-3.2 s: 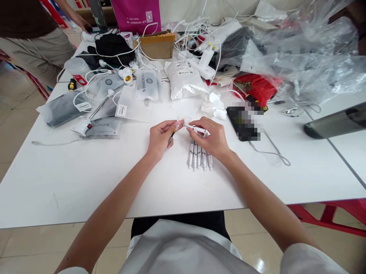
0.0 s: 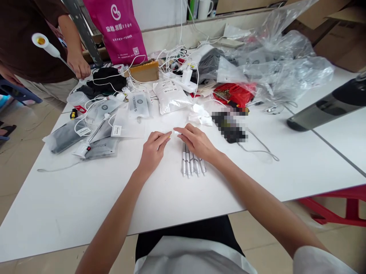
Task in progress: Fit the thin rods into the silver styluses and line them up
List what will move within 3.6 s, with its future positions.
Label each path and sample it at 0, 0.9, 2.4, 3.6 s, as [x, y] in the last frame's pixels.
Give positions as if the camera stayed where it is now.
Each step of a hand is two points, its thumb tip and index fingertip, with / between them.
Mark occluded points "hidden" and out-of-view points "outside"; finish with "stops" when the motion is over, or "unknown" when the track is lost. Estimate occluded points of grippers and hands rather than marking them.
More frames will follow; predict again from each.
white stylus body: [181, 135] [180, 136] [176, 142] [180, 136]
left hand: [169, 141]/[174, 133] [165, 141]/[174, 134] [170, 145]/[172, 142] [166, 137]/[165, 134]
right hand: [181, 137]/[174, 131] [181, 138]/[175, 134] [177, 144]/[174, 143] [180, 138]/[178, 138]

